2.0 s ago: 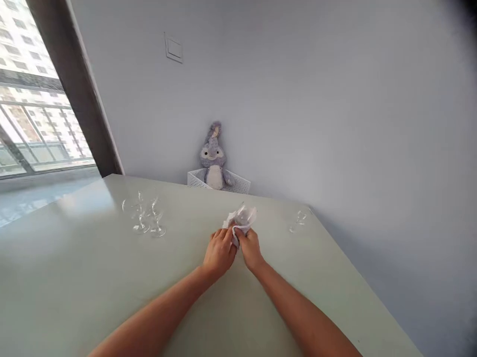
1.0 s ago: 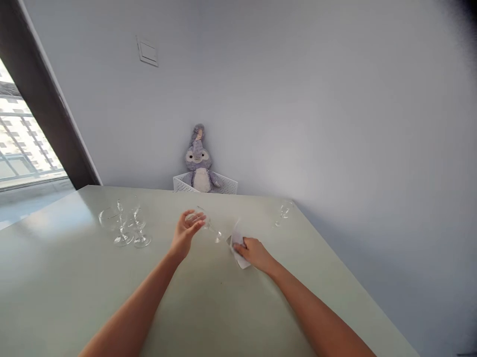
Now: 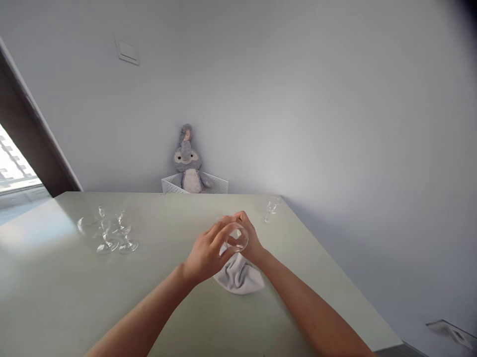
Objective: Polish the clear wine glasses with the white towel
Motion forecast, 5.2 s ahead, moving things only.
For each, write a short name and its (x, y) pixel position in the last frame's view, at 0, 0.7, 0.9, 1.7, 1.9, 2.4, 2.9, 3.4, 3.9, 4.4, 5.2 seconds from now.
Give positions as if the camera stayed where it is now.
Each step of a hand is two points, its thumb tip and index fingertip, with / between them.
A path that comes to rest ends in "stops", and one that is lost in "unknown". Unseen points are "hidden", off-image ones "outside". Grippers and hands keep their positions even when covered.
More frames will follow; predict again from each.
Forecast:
white towel: (240, 275) (240, 275) (240, 275) (240, 275) (222, 272) (227, 234) (195, 254) (205, 255) (201, 253) (199, 257) (208, 253)
clear wine glass: (236, 237) (255, 208) stops
clear wine glass: (124, 233) (124, 233) (124, 233) (124, 233) (118, 232) (180, 224) (181, 234) (195, 236) (192, 238) (195, 236) (202, 239)
left hand: (237, 249)/(238, 226) (208, 260)/(208, 246) (185, 247)/(185, 242) (100, 234)/(116, 233) (109, 231)/(123, 230) (182, 222)/(179, 220) (192, 237)/(188, 227) (201, 243)/(204, 229) (198, 238)/(203, 230) (197, 237)/(203, 229) (198, 242)/(199, 239)
right hand: (225, 235)/(225, 227) (249, 213)/(250, 213) (251, 213)/(252, 212) (260, 229)/(258, 224) (227, 263)/(224, 257) (233, 220)/(235, 229) (198, 244)/(193, 243) (211, 237)/(202, 244) (206, 241)/(200, 247) (205, 242)/(202, 248) (213, 234)/(209, 241)

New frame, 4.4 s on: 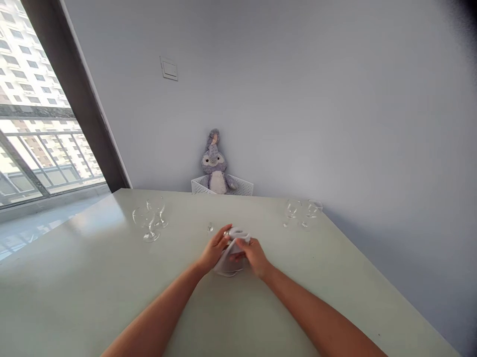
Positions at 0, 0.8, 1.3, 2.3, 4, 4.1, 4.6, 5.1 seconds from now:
white towel: (232, 254) (242, 251) (248, 219) (240, 246) (224, 281) stops
clear wine glass: (227, 233) (233, 237) (227, 224) (241, 225) (313, 221) (314, 222) stops
left hand: (229, 234)/(233, 228) (229, 239)/(230, 236) (222, 235)/(221, 245) (237, 241)/(237, 227) (222, 234)/(216, 221) (219, 233)/(213, 220) (208, 226)/(201, 218) (193, 224)/(186, 217)
right hand: (237, 240)/(233, 246) (244, 233)/(240, 240) (246, 241)/(242, 230) (237, 238)/(234, 243) (306, 230)/(304, 236) (308, 230)/(306, 236) (291, 235)/(286, 229) (281, 225)/(279, 219)

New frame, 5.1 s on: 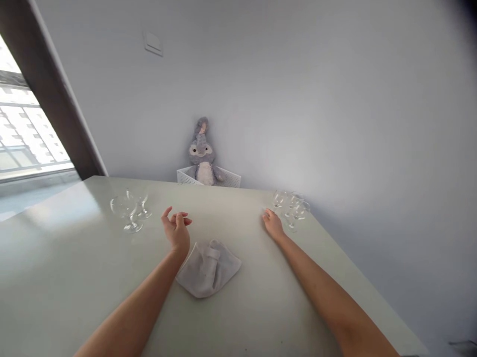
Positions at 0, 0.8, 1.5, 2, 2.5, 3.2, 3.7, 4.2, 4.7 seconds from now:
white towel: (209, 269) (203, 265) (235, 224) (224, 244) (223, 240) (217, 252) (217, 251) (224, 244) (221, 248)
clear wine glass: (126, 212) (128, 213) (212, 219) (218, 225) stops
left hand: (181, 215)/(173, 208) (116, 219)/(126, 219) (213, 220)/(208, 212) (224, 231)/(225, 218) (223, 229)/(226, 217) (220, 226)/(224, 226) (218, 225)/(222, 230) (221, 232)/(222, 218) (218, 227)/(223, 223)
right hand: (266, 216)/(265, 210) (194, 297)/(193, 278) (243, 218)/(239, 228) (228, 232)/(220, 231) (230, 227)/(224, 233) (222, 244)/(218, 238) (220, 245)/(218, 240) (227, 235)/(223, 231) (223, 237)/(221, 234)

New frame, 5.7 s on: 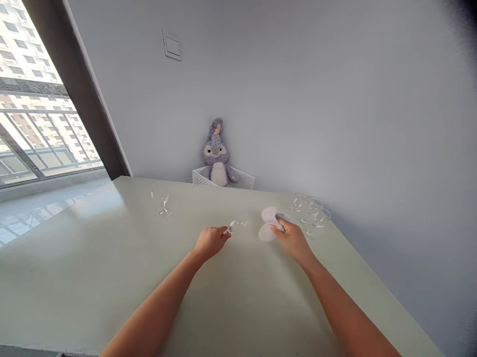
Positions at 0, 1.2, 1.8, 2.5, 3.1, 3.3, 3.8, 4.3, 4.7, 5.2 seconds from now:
white towel: (269, 223) (231, 228) (222, 259) (229, 259) (229, 259) (229, 259) (229, 259) (226, 255) (229, 240) (235, 227)
clear wine glass: (238, 225) (228, 227) (193, 209) (294, 220) (299, 213) (298, 213) (301, 216) stops
clear wine glass: (161, 202) (161, 202) (161, 202) (161, 202) (161, 202) (161, 202) (161, 202) (160, 199) (174, 200) (224, 221)
left hand: (227, 234)/(226, 240) (232, 225)/(227, 213) (206, 209)/(189, 203) (219, 217)/(210, 208) (204, 214)/(199, 211) (203, 214)/(198, 211) (158, 210)/(163, 211) (148, 200)/(158, 199) (164, 195)/(170, 197) (229, 221)/(227, 216)
right hand: (269, 227)/(266, 224) (232, 231)/(231, 231) (229, 280)/(224, 251) (282, 226)/(281, 230) (293, 223)/(293, 230) (293, 222)/(293, 228) (285, 238)/(285, 240) (214, 293)/(220, 274) (236, 244)/(233, 245) (240, 231)/(232, 222)

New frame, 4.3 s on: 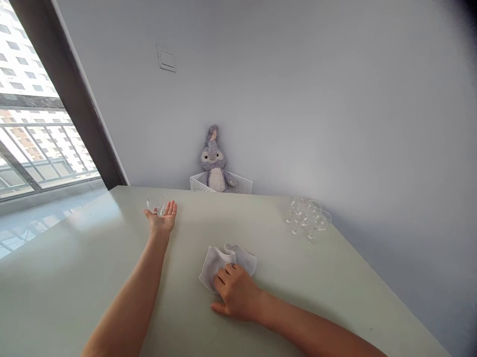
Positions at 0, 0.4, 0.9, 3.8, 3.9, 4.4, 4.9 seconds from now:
white towel: (224, 265) (227, 248) (232, 235) (250, 248) (260, 245) (244, 263) (244, 267)
clear wine glass: (157, 208) (170, 209) (221, 229) (251, 235) (253, 237) (239, 247) (239, 250)
left hand: (144, 210)/(155, 209) (160, 205)/(166, 206) (226, 229)/(224, 223) outside (255, 251)/(262, 249) (239, 245)/(241, 239) (238, 247)/(242, 238)
right hand: (213, 307)/(219, 285) (234, 253)/(231, 254) (237, 239)/(229, 231) (258, 246)/(256, 244) (259, 246)/(256, 244) (253, 251)/(249, 253) (252, 257)/(247, 257)

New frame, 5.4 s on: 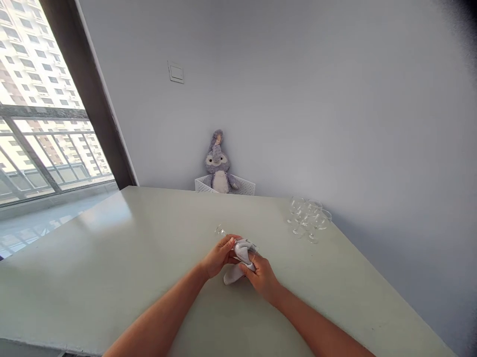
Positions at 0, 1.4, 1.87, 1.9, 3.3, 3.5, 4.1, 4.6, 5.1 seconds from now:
white towel: (239, 262) (246, 263) (251, 255) (251, 255) (248, 259) (243, 256) (256, 262) (240, 253) (250, 280)
clear wine glass: (236, 242) (238, 242) (247, 240) (247, 240) (245, 237) (244, 237) (260, 237) (226, 234) (234, 242)
left hand: (234, 239)/(242, 240) (240, 243)/(244, 237) (237, 246)/(237, 241) (237, 247)/(238, 239) (235, 244)/(236, 235) (235, 246)/(237, 234) (244, 251)/(247, 235) (231, 233)/(225, 225) (240, 253)/(230, 229)
right hand: (241, 262)/(239, 255) (249, 251)/(243, 247) (252, 245)/(250, 246) (251, 245)/(250, 246) (259, 238)/(253, 242) (255, 243)/(253, 245) (250, 247)/(248, 250) (240, 270)/(234, 258) (247, 255)/(246, 244)

